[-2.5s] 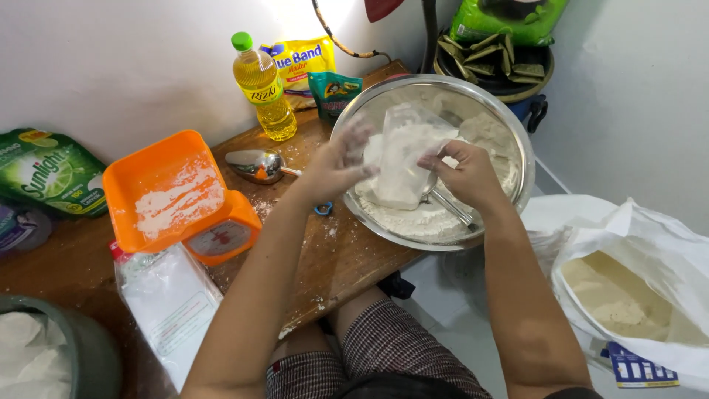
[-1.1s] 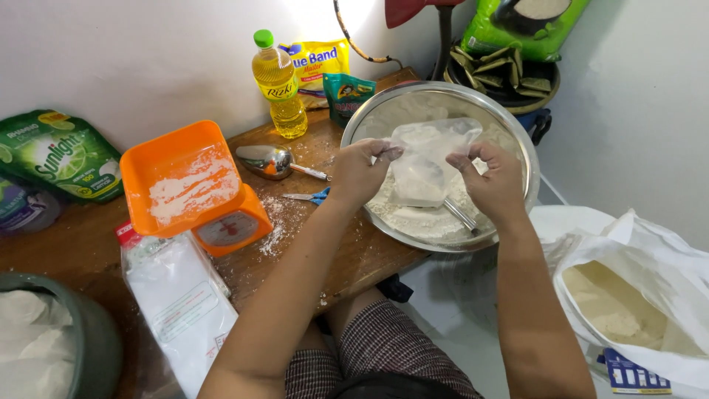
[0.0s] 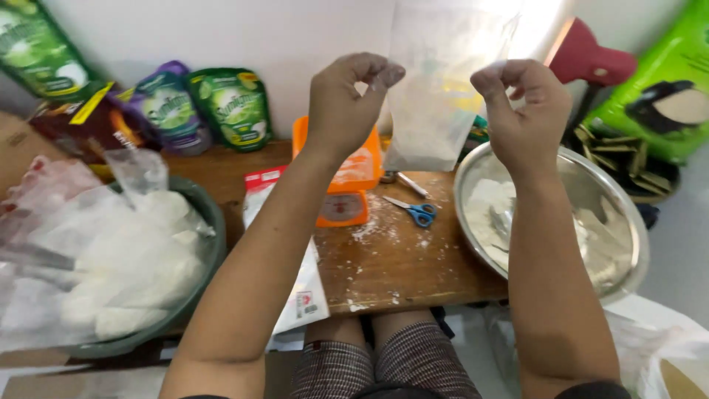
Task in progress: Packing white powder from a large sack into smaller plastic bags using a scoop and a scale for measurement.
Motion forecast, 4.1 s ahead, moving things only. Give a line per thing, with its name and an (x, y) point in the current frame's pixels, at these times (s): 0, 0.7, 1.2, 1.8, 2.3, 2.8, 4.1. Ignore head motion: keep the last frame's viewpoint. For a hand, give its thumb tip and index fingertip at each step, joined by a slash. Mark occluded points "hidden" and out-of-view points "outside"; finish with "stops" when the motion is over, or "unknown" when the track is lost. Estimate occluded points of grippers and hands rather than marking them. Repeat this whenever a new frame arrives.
clear plastic bag with white powder: (436, 100) (322, 104) (327, 121) stops
left hand: (397, 72)/(397, 74) (294, 76)/(299, 77) (310, 106)/(302, 107) (319, 117)/(303, 115) (320, 118)/(306, 101) (323, 118)/(294, 125) (319, 126)/(309, 111)
right hand: (482, 72)/(487, 80) (363, 75)/(364, 80) (352, 113)/(366, 96) (357, 127)/(375, 98) (359, 128)/(376, 100) (358, 130)/(375, 102) (355, 132)/(375, 102)

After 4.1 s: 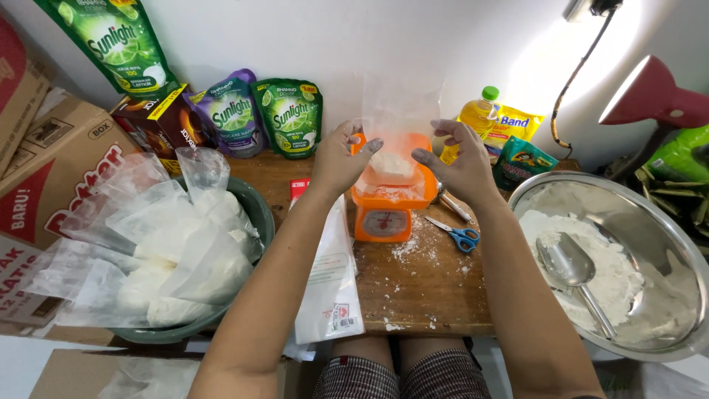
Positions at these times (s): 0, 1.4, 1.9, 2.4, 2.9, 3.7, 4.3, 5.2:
clear plastic bag with white powder: (394, 139) (401, 139) (506, 142) (615, 190) (602, 202) (596, 214) (600, 212) (576, 218)
large all-metal scoop: (572, 270) (572, 270) (572, 270) (572, 270) (572, 270) (572, 270) (575, 268) (639, 277)
left hand: (377, 144)/(367, 129) (376, 112)/(374, 113) (470, 117)/(470, 118) (569, 171)/(560, 171) (563, 191)/(562, 188) (573, 216)/(562, 192) (577, 193)/(591, 175) (555, 202)/(560, 201)
right hand: (413, 153)/(436, 126) (432, 120)/(428, 117) (533, 131)/(538, 133) (643, 178)/(644, 179) (623, 204)/(622, 205) (583, 270)/(599, 266) (584, 291)/(594, 297) (650, 299)/(651, 312)

